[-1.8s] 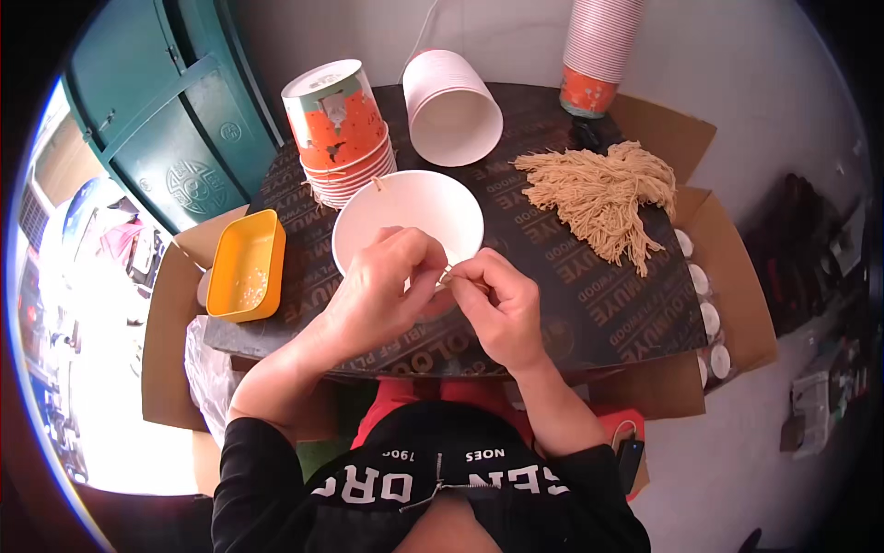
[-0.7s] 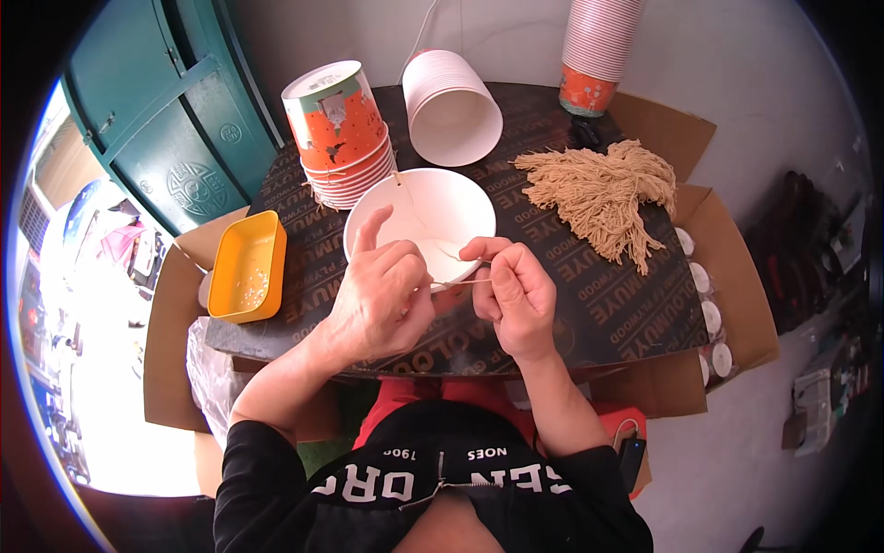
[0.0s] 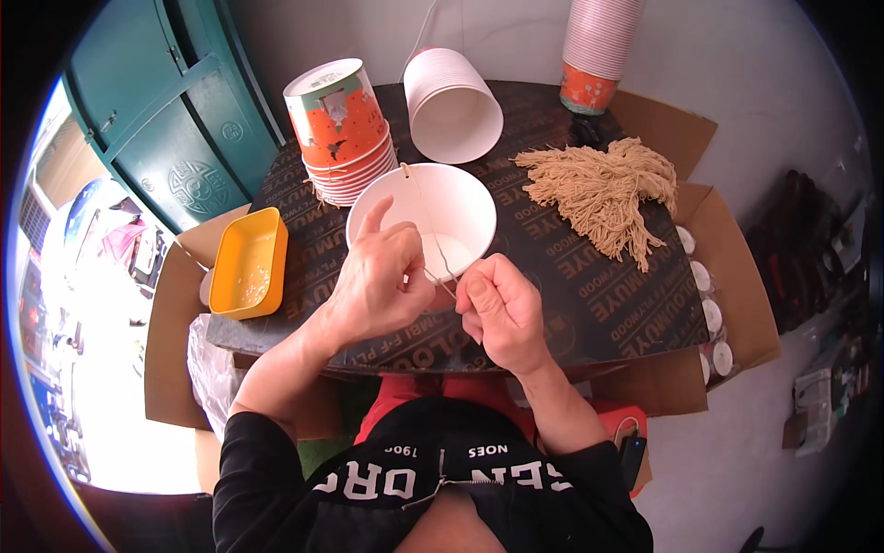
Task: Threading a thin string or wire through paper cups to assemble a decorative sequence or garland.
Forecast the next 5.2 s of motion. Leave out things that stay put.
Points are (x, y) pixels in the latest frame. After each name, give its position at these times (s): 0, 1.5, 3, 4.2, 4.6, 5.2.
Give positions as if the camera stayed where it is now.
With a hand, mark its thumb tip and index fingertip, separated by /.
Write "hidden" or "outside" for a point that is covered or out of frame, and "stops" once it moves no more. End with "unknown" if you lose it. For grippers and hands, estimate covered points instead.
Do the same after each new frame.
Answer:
orange and white paper tub: (421, 232) (301, 72) (333, 118) stops
orange and white paper tub: (456, 120) (456, 120) (456, 120) (426, 183) (411, 221) (421, 223)
left hand: (407, 270)/(401, 275) (371, 72)/(370, 71) (415, 147)/(398, 145) (373, 152)/(376, 152) (375, 170)/(373, 169) (376, 248)/(382, 240)
right hand: (468, 280)/(465, 298) (560, 284)/(545, 289) (520, 165)/(521, 154) (501, 203)/(498, 197) (613, 234)/(611, 235) (629, 182)/(630, 191)

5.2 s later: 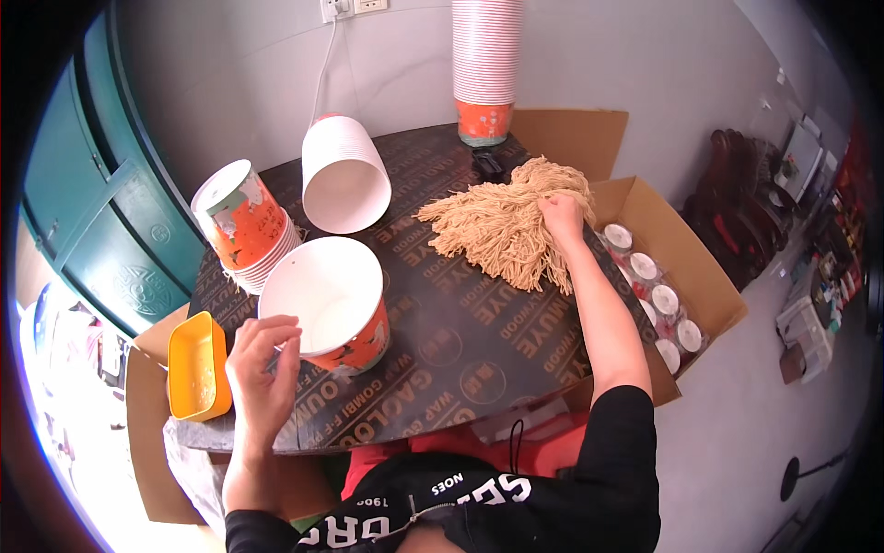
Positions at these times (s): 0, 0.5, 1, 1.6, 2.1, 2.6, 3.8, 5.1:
orange and white paper tub: (327, 306) (327, 306) (327, 306) (327, 306) (327, 306) (327, 306) (327, 325) (341, 322)
thin tan string: hidden (555, 264) (403, 404) (465, 328) (430, 363) (435, 352) (447, 350) (451, 350)
left hand: (290, 344)/(293, 336) (307, 387)/(309, 379) (388, 397)/(378, 357) (374, 401)/(378, 403) (371, 402)/(368, 398) (316, 365)/(308, 346) (314, 364)/(310, 358) (366, 358)/(373, 355)
right hand: (542, 202)/(545, 211) (516, 248)/(515, 256) (425, 368)/(419, 380) (491, 311)/(490, 313) (381, 396)/(374, 384) (389, 366)/(389, 368) (397, 365)/(402, 373) (393, 360)/(396, 361)

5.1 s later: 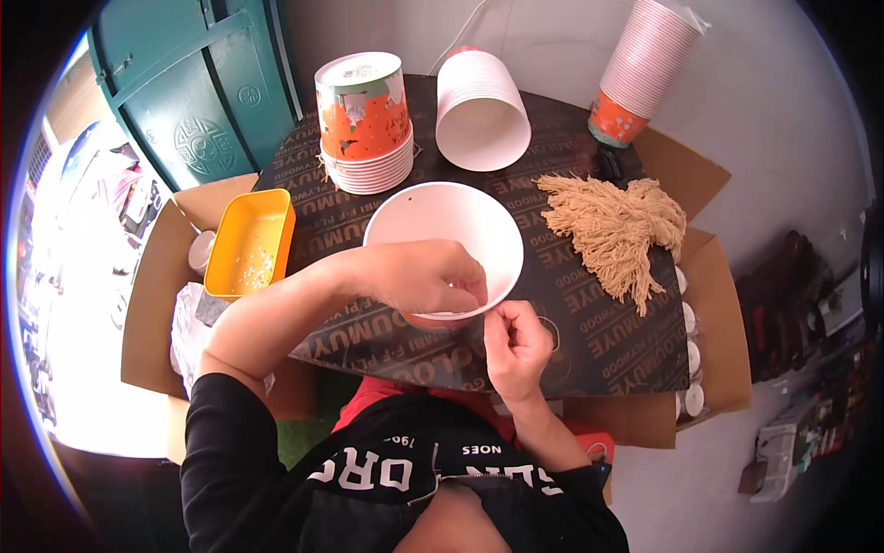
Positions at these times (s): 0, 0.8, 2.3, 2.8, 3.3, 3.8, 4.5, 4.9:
orange and white paper tub: (443, 256) (432, 251) (419, 249) stops
thin tan string: (551, 326) (555, 327) (557, 331) (559, 331) (544, 325) (542, 306) (522, 311) (527, 314)
left hand: (472, 303)/(474, 302) (459, 293)/(456, 292) (458, 275)/(456, 274) (480, 278)/(471, 282) (487, 282)/(486, 281) (487, 282)/(482, 277) (484, 281)/(473, 276) (480, 278)/(478, 269)
right hand: (488, 314)/(490, 316) (474, 303)/(475, 309) (482, 286)/(480, 292) (480, 283)/(478, 289) (509, 265)/(511, 280) (519, 279)/(513, 260) (501, 284)/(507, 278) (499, 271)/(497, 256)

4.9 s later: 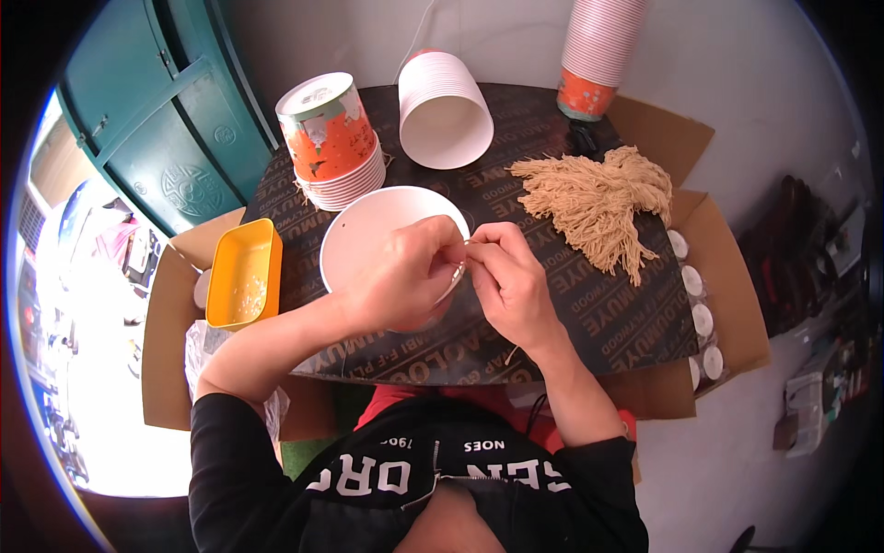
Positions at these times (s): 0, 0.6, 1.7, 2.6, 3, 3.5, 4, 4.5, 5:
orange and white paper tub: (396, 256) (394, 253) (396, 249) (394, 249) (393, 250) (389, 253) (392, 254) (389, 249) (418, 257)
thin tan string: (507, 301) (523, 338) (462, 269) (469, 267) (476, 284) (464, 278) (478, 284) (469, 275) (548, 266)
left hand: (455, 273)/(451, 264) (452, 264)/(448, 256) (431, 253)/(430, 255) (457, 266)/(441, 257) (455, 273)/(447, 267) (445, 268)/(438, 271) (439, 267)/(433, 269) (429, 253)/(423, 265) (335, 251)/(357, 242)
right hand: (473, 263)/(467, 248) (473, 252)/(464, 240) (479, 291)/(476, 288) (470, 257)/(463, 270) (475, 263)/(459, 276) (478, 279)/(466, 275) (527, 278)/(512, 296) (518, 258)/(504, 276) (598, 251)/(575, 243)

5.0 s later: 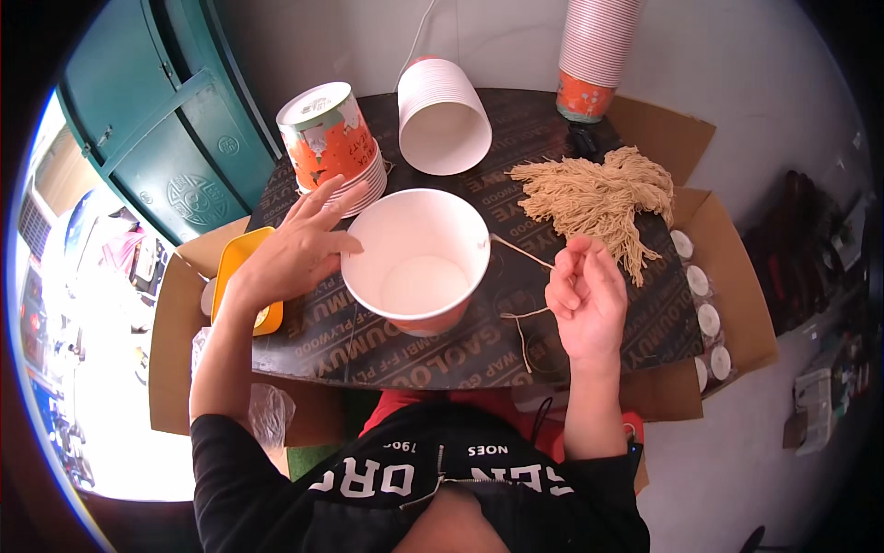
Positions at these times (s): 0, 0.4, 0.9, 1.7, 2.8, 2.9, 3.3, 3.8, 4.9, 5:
orange and white paper tub: (417, 263) (371, 262) (379, 261) (379, 261) (378, 259) (378, 259) (376, 260) (375, 261) (367, 262) (365, 262)
thin tan string: (546, 268) (469, 280) (456, 267) (445, 254) (436, 243) (436, 242) (438, 241) (429, 245) (440, 245) (440, 240)
left hand: (336, 258)/(356, 249) (420, 305)/(425, 280) (468, 355)/(469, 354) (398, 269)/(395, 273) (413, 289)/(420, 283) (415, 290)/(422, 286) (411, 281)/(411, 284) (395, 267)/(398, 278) (420, 261)/(422, 268) (420, 263)/(422, 269)
right hand: (595, 252)/(572, 244) (591, 272)/(551, 264) (520, 287)/(499, 283) (445, 301)/(455, 294) (434, 295)/(444, 296) (434, 295)/(444, 296) (437, 304)/(445, 288) (438, 292)/(448, 284) (449, 262)/(448, 271) (448, 256)/(448, 261)

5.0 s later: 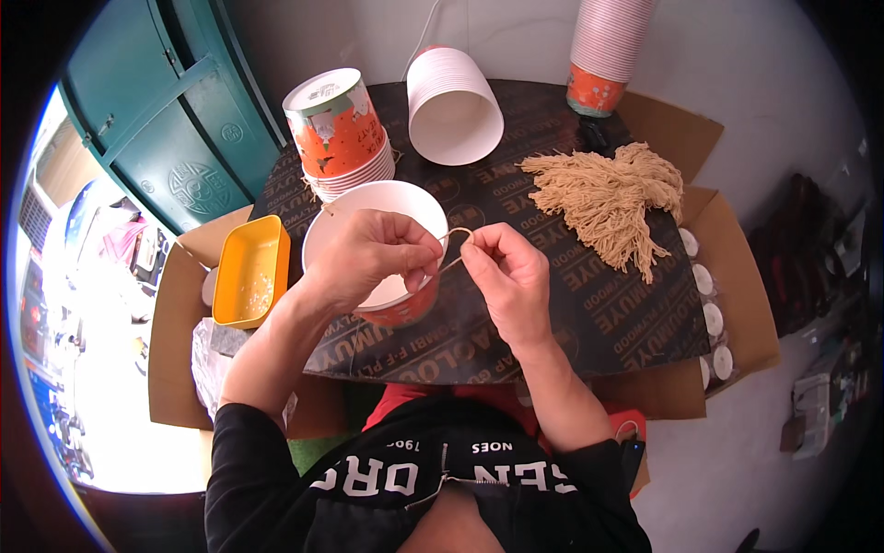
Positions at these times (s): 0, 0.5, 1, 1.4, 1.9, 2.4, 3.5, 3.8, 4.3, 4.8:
orange and white paper tub: (377, 252) (385, 251) (385, 249) (385, 251) (390, 251) (388, 250) (390, 245) stops
thin tan string: (454, 231) (432, 229) (431, 239) (428, 241) (430, 247) (427, 243) (432, 249) (435, 250) (436, 265) (434, 260)
left hand: (434, 254)/(435, 260) (439, 262)/(436, 263) (439, 262)/(428, 255) (436, 262)/(422, 256) (436, 256)/(427, 256) (431, 270)/(422, 258) (436, 256)/(422, 250) (433, 255)/(424, 251) (422, 247)/(415, 253) (432, 245)/(430, 248)
right hand: (463, 247)/(463, 253) (461, 230)/(448, 221) (450, 257)/(445, 243) (451, 253)/(457, 250) (454, 263)/(460, 263) (453, 255)/(446, 247) (448, 254)/(441, 245) (447, 254)/(449, 250) (456, 285)/(460, 287) (448, 263)/(453, 259)

